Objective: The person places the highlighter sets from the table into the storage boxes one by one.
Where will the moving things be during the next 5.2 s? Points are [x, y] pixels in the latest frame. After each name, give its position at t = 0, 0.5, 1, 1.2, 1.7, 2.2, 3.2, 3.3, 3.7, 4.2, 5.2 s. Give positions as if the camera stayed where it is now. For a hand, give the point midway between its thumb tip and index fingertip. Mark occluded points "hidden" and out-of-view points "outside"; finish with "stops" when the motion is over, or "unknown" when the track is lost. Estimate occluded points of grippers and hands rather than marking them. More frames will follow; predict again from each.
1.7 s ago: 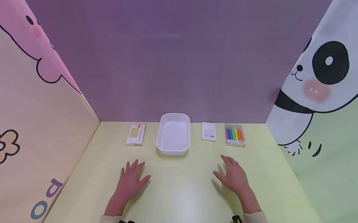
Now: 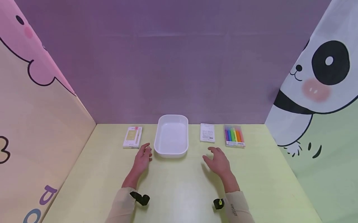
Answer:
left hand: [146, 144] [149, 141] [152, 140] [152, 137] [152, 133] [152, 132] stops
right hand: [200, 152] [199, 150] [200, 150] [200, 149] [200, 148] [200, 148] [199, 140] [198, 139] [198, 135] [200, 132] [202, 136]

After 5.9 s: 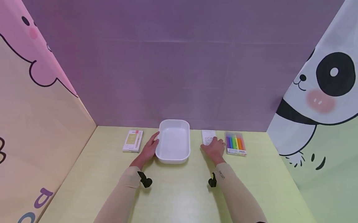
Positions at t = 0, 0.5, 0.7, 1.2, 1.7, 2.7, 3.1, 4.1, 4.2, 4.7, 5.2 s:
white highlighter box with printed text: [209, 138] [207, 136] [206, 134] [201, 128] [192, 127] [177, 126] [177, 127] [174, 143] stops
right hand: [202, 142] [201, 140] [201, 137] [197, 133] [189, 131] [174, 131] [173, 132] [170, 137] [171, 138] [176, 138] [184, 136]

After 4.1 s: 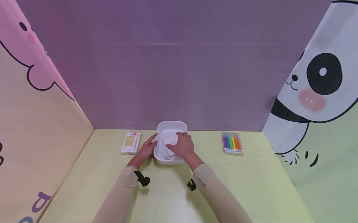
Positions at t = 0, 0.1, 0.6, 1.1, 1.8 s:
right hand: [168, 139] [169, 139] [174, 139] [182, 137] [196, 140]

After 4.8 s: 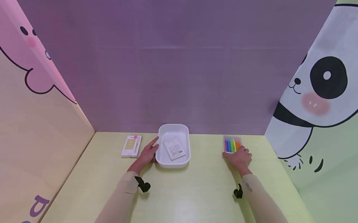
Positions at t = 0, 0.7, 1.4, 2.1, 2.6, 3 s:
clear case of rainbow highlighters: [233, 146] [231, 144] [223, 137] [210, 131] [200, 127] [191, 125]
right hand: [226, 150] [225, 148] [217, 140] [205, 134] [196, 130] [188, 128]

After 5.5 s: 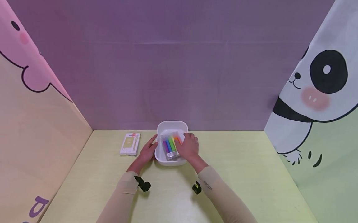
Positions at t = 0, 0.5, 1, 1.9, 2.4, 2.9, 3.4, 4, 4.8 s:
left hand: [154, 138] [153, 138] [154, 137] [154, 138] [153, 138] [154, 138] [154, 137] [150, 136] [133, 140]
right hand: [176, 136] [181, 137] stops

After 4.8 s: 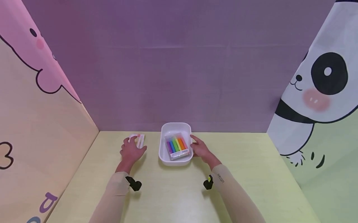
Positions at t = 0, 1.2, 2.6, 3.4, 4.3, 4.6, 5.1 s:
white highlighter box with yellow window: [135, 144] [135, 144] [138, 144] [144, 142] [155, 135] [159, 133] [166, 131]
left hand: [137, 140] [131, 145] [135, 146] [140, 145] [150, 139] [154, 136] [162, 135]

